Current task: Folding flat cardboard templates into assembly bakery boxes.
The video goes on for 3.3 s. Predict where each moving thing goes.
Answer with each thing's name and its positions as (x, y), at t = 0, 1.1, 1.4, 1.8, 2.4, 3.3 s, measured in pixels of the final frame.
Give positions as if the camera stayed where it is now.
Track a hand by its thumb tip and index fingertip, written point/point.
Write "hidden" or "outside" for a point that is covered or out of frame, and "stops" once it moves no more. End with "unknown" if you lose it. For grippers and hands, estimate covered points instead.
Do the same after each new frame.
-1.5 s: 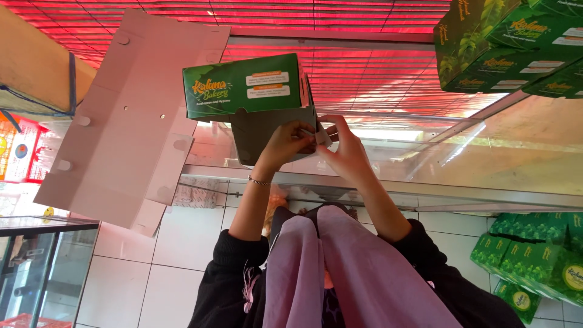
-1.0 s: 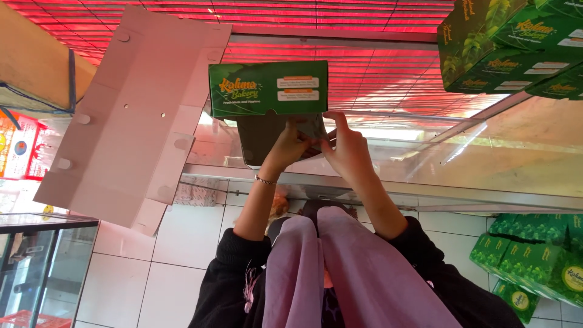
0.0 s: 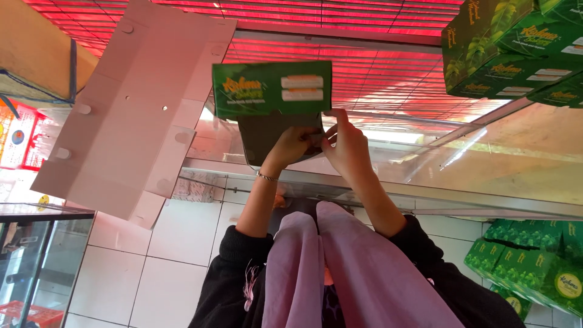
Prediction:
green bakery box: (274, 109) (285, 105) (287, 89) (291, 116) (290, 130) (294, 129)
left hand: (316, 139)/(319, 134) (252, 125)/(240, 102) (243, 109)/(228, 89) (237, 108)/(244, 98) (224, 137)/(243, 105) (274, 156)/(255, 130)
right hand: (324, 142)/(331, 114) (323, 106)/(330, 84) (345, 70)/(348, 78) (344, 106)/(342, 80) (329, 125)/(325, 95) (316, 155)/(327, 114)

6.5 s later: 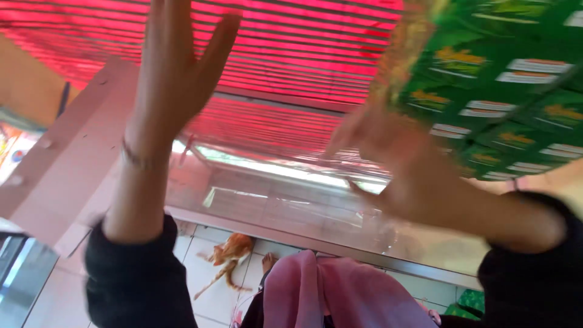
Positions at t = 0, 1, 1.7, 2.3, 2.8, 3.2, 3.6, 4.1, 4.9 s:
cardboard box template with plain inside: (77, 159) (77, 159) (77, 159) (77, 170) (86, 166) (84, 167) (91, 166) (87, 169) outside
right hand: (345, 173)/(342, 162) (207, 245)/(203, 242) (160, 189)/(163, 172) (154, 192)/(146, 170) (148, 188)/(138, 167) (145, 186)/(146, 184) (127, 183)/(129, 192) (145, 196)/(148, 194) (152, 201)/(153, 196)

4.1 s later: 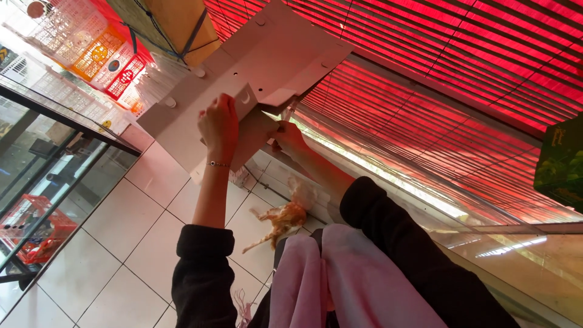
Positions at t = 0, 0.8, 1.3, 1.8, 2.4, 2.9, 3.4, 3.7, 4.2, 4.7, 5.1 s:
cardboard box template with plain inside: (242, 87) (127, 58) (319, 79) (438, 146) (429, 149) (488, 129) (496, 138) stops
left hand: (232, 100)/(231, 105) (188, 20)/(186, 22) (317, 134)/(317, 124) (421, 210)/(429, 202) (360, 130)/(362, 113) (405, 150)/(407, 128) (403, 168)/(404, 156) (399, 167)/(401, 154) (423, 185)/(427, 167) (431, 190)/(429, 170) (433, 190)/(432, 170)
right hand: (269, 130)/(269, 129) (274, 137)/(273, 132) (374, 135)/(353, 118) (482, 179)/(463, 166) (449, 175)/(473, 159) (535, 151)/(577, 136) (407, 216)/(425, 196) (423, 213)/(430, 209) (447, 187)/(447, 188) (457, 191)/(456, 190) (449, 198)/(450, 188)

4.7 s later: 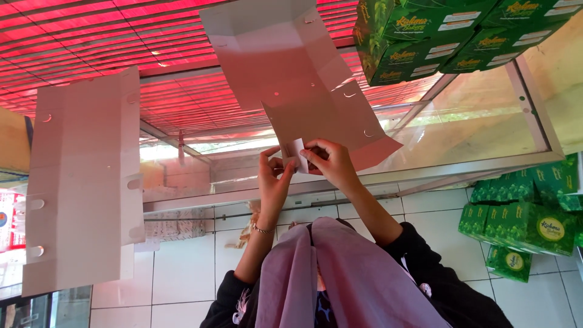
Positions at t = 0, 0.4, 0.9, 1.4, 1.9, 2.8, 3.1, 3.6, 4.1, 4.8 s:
cardboard box template with plain inside: (299, 93) (297, 94) (295, 92) (296, 94) (299, 98) (289, 97) (285, 104) (281, 108) (282, 102) (285, 99)
left hand: (293, 163)/(280, 149) (292, 163)/(279, 150) (296, 165)/(281, 150) (298, 169)/(284, 150) (299, 176)/(281, 158) (261, 162)/(250, 152) (319, 195)/(311, 172) (324, 185)/(319, 184) (310, 158)/(303, 156) (313, 174)/(316, 146)
right hand: (302, 153)/(305, 150) (303, 162)/(302, 151) (309, 162)/(305, 147) (305, 171)/(301, 147) (299, 166)/(293, 152) (316, 150)/(313, 138) (352, 156)/(359, 159) (337, 171)/(342, 176) (326, 161)/(324, 167) (332, 154)/(326, 160)

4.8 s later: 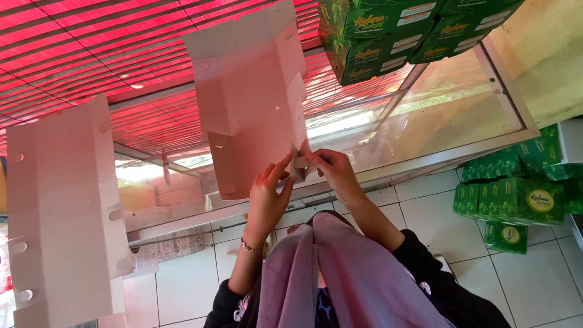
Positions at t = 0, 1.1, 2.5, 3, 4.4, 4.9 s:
cardboard box template with plain inside: (255, 109) (257, 110) (259, 134) (250, 140) (255, 163) (253, 151)
left hand: (293, 180)/(292, 152) (301, 179)/(295, 152) (300, 209)/(293, 189) (301, 209)/(296, 191) (309, 216)/(304, 202) (306, 214)/(302, 197)
right hand: (311, 157)/(307, 163) (314, 160)/(310, 166) (308, 186)/(311, 192) (302, 189)/(306, 193) (315, 194)/(311, 197) (313, 192)/(318, 196)

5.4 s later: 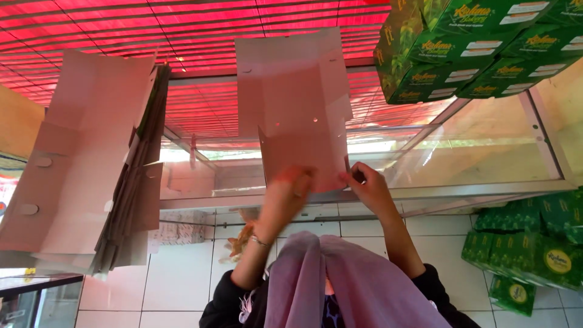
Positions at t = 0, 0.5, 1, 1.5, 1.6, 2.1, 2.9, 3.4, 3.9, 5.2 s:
cardboard box template with plain inside: (297, 116) (289, 114) (290, 114) (290, 114) (289, 115) (261, 125) (258, 123) (257, 124) (254, 120) (242, 115)
left hand: (309, 184)/(313, 173) (240, 152)/(244, 149) (241, 128)/(238, 124) (262, 141)/(254, 121) (259, 146)/(254, 124) (252, 173)/(237, 148) (253, 169)/(240, 152) (254, 169)/(241, 153) (253, 173)/(239, 157) (237, 170)/(225, 165)
right hand: (341, 175)/(351, 182) (328, 172)/(344, 174) (331, 177)/(346, 178) (335, 175)/(346, 174) (338, 175)/(348, 173) (340, 156)/(349, 153) (337, 145)/(344, 144) (322, 144)/(328, 128) (229, 138)/(233, 127) (240, 160)/(242, 158)

